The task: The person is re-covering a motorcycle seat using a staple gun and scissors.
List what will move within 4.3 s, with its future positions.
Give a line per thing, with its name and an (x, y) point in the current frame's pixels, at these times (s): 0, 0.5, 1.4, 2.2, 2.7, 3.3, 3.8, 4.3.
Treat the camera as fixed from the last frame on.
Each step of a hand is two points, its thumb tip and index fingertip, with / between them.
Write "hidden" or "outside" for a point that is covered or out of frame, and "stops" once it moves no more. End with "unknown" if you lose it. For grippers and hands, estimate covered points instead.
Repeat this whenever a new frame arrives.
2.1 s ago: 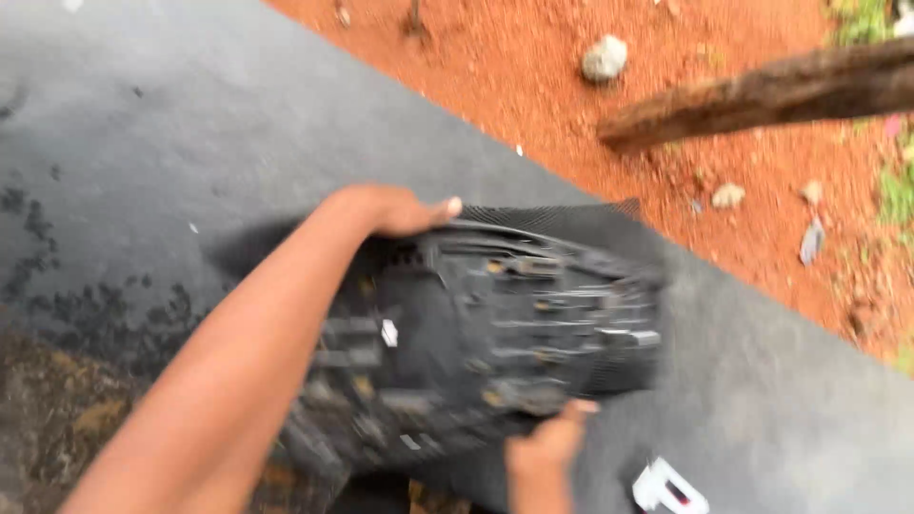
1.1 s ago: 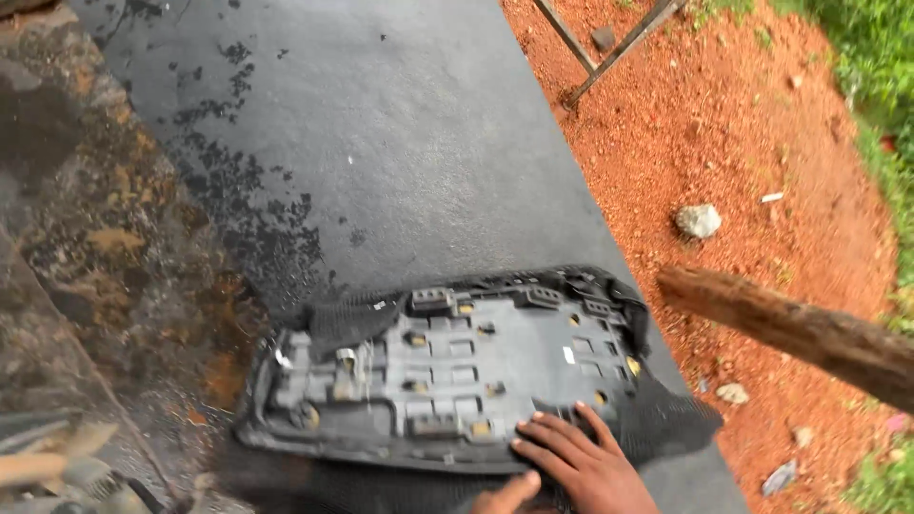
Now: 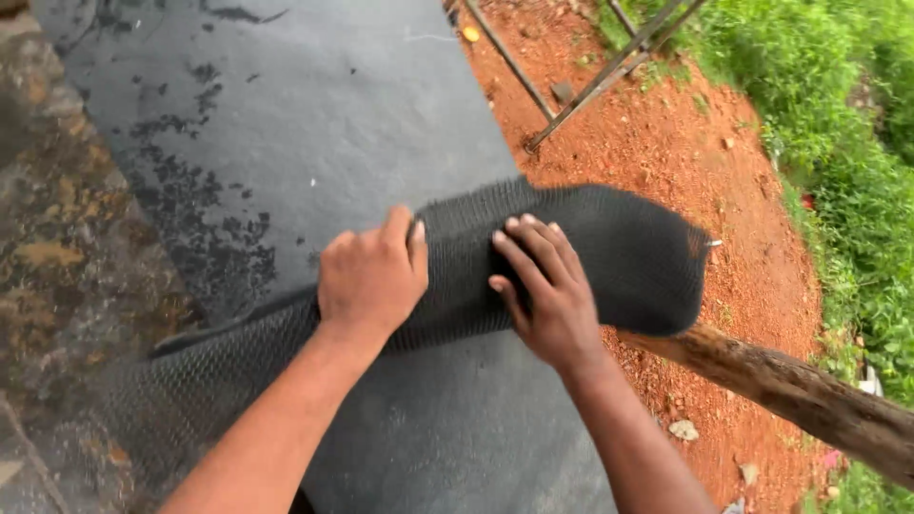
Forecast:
black motorcycle seat with mesh cover: (446, 278) (455, 281) (479, 343) (488, 315) (474, 321) (464, 329) (466, 322) (471, 322)
silver staple gun with red handle: outside outside outside outside (494, 507) (487, 423) (478, 439) (476, 439)
left hand: (419, 228)/(400, 236) (434, 236)/(415, 241) (519, 448)/(495, 399) (501, 417)/(483, 416) (489, 421)/(495, 396) (470, 406)/(496, 374) (479, 416)/(494, 371) (476, 396)/(501, 371)
right hand: (508, 262)/(510, 234) (507, 236)/(530, 221) (517, 447)/(528, 430) outside outside/(519, 503) (487, 435)/(502, 442) (482, 457)/(490, 463) (481, 447)/(492, 451)

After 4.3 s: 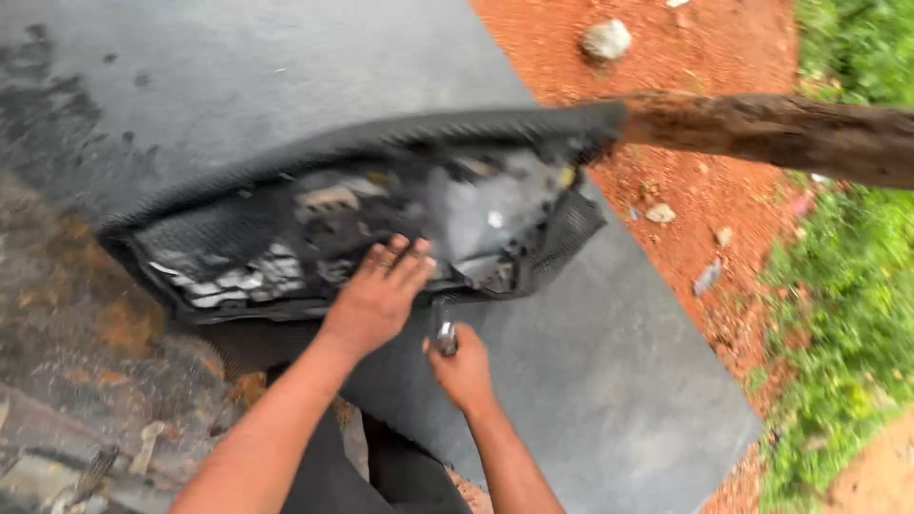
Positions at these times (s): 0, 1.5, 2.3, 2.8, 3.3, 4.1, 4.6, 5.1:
black motorcycle seat with mesh cover: (378, 214) (487, 159) (480, 153) (460, 182) (446, 164) (424, 116) (408, 128) (415, 115)
silver staple gun with red handle: (444, 331) (573, 262) (581, 255) (575, 264) (583, 282) (538, 316) (492, 260) (464, 333)
left hand: (405, 290)/(425, 257) (557, 223)/(588, 187) (554, 236)/(576, 205) (565, 213)/(585, 183) (544, 227)/(565, 195) (519, 175)/(556, 157) (520, 192)/(547, 170) (510, 184)/(550, 164)
right hand: (433, 337)/(448, 338) (556, 289)/(568, 276) (579, 279)/(589, 284) (571, 277)/(579, 267) (593, 304)/(605, 306) (548, 320)/(553, 300) (492, 255)/(510, 255) (469, 352)/(487, 322)

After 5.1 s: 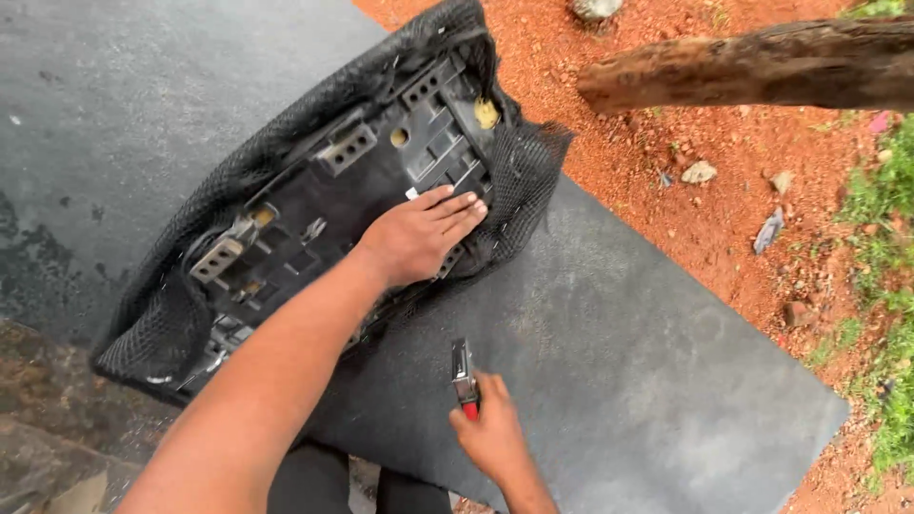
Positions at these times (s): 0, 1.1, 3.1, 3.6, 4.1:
black motorcycle seat with mesh cover: (331, 207) (344, 103) (519, 381) stops
silver staple gun with red handle: (464, 380) (574, 357) stops
left hand: (447, 237)/(480, 207) (177, 116)/(241, 151) unknown
right hand: (458, 407)/(472, 370) (487, 140)/(505, 138) unknown

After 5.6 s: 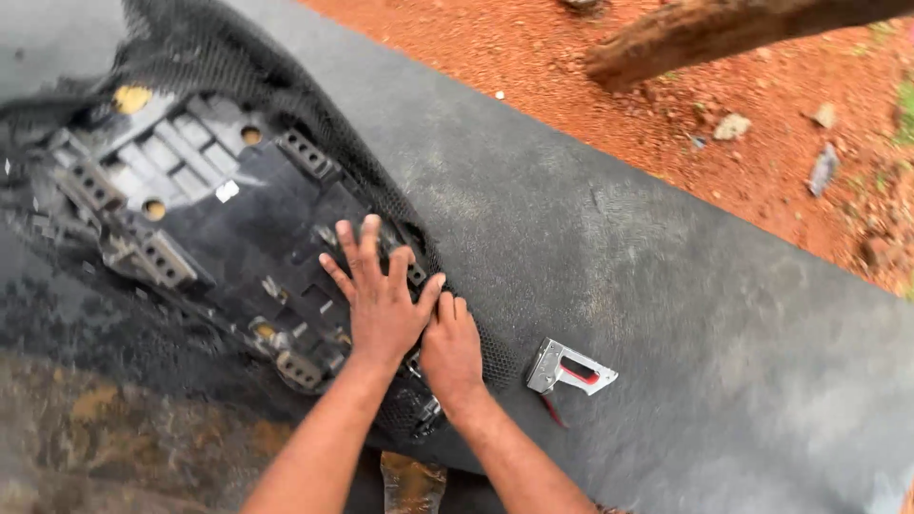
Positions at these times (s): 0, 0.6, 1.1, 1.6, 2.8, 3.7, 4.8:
black motorcycle seat with mesh cover: (257, 243) (174, 238) (123, 250) (199, 225) (184, 210) (61, 261) (31, 255)
silver staple gun with red handle: (566, 373) (566, 373) (566, 373) (566, 373) (566, 373) (414, 200) (390, 218)
left hand: (445, 281)/(412, 258) (390, 249)/(382, 265) (378, 247)/(369, 264) (343, 240)/(345, 242) (372, 232)/(361, 242) (359, 240)/(303, 206) (356, 243)/(298, 219)
right hand: (430, 328)/(436, 287) (470, 328)/(465, 319) (458, 366)/(483, 293) (411, 302)/(398, 274) (539, 408)/(565, 349) (421, 211)/(410, 188) (382, 212)/(388, 193)

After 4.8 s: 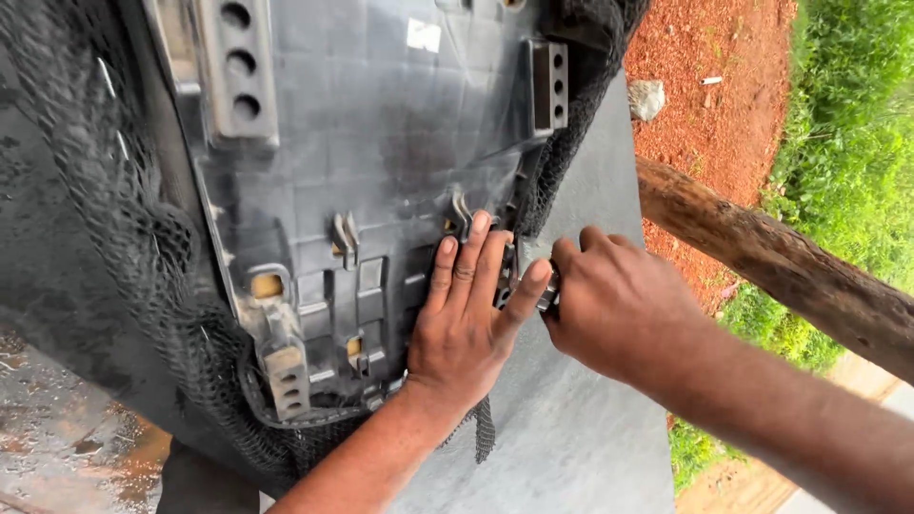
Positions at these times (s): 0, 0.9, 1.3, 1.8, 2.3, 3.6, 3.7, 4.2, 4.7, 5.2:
black motorcycle seat with mesh cover: (378, 171) (391, 192) (355, 192) (353, 198) (380, 187) (383, 152) (389, 147) (399, 141) (410, 153) (403, 141)
silver staple gun with red handle: (540, 283) (555, 235) (578, 281) (545, 322) (539, 307) (609, 362) (609, 362) (595, 367) (515, 320) (506, 333)
left hand: (493, 281)/(538, 265) (495, 281)/(530, 250) (485, 277)/(508, 249) (482, 274)/(512, 245) (471, 294)/(526, 249) (505, 326)/(485, 317) (504, 325)/(478, 320) (504, 321)/(475, 318) (478, 308)/(465, 306) (471, 323)/(474, 301)
right hand: (562, 290)/(580, 273) (570, 271)/(592, 236) (586, 322)/(586, 255) (566, 362)/(565, 305) (551, 326)/(564, 302) (530, 403)/(529, 383) (575, 391)/(608, 370) (604, 413)/(607, 386) (535, 338)/(550, 329) (533, 359)/(544, 337)

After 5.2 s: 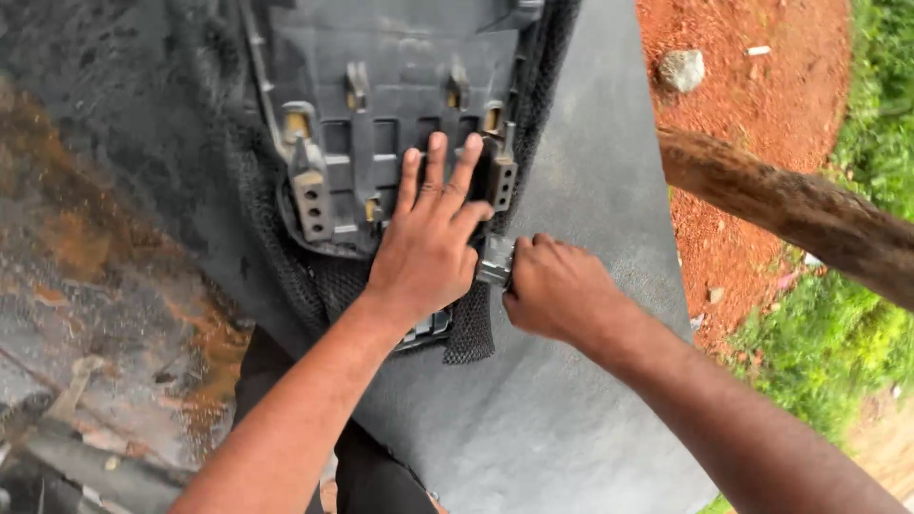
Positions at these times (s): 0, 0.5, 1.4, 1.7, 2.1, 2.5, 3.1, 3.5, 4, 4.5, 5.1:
black motorcycle seat with mesh cover: (404, 79) (406, 104) (428, 92) (440, 78) (476, 102) (469, 113) (460, 122) (452, 119) (463, 92) (458, 86) (470, 129)
silver staple gun with red handle: (500, 263) (528, 311) (575, 347) (617, 341) (617, 341) (617, 341) (617, 341) (611, 337) (569, 278) (578, 308) (542, 304)
left hand: (466, 245)/(469, 227) (452, 222)/(470, 180) (460, 231)/(499, 189) (482, 344)/(543, 285) (511, 315)/(548, 314) (505, 298)/(510, 299) (512, 294)/(506, 292) (501, 298)/(500, 291) (514, 286)/(493, 292) (500, 299)/(479, 296) (535, 272)/(541, 252)
right hand: (525, 287)/(536, 270) (536, 349)/(538, 300) (554, 370)/(568, 341) (519, 357)/(582, 314) (504, 354)/(521, 318) (554, 361)/(579, 350) (489, 353)/(498, 339) (559, 368)/(605, 330) (550, 309)/(565, 288) (581, 351)/(577, 305) (548, 316)/(551, 301)

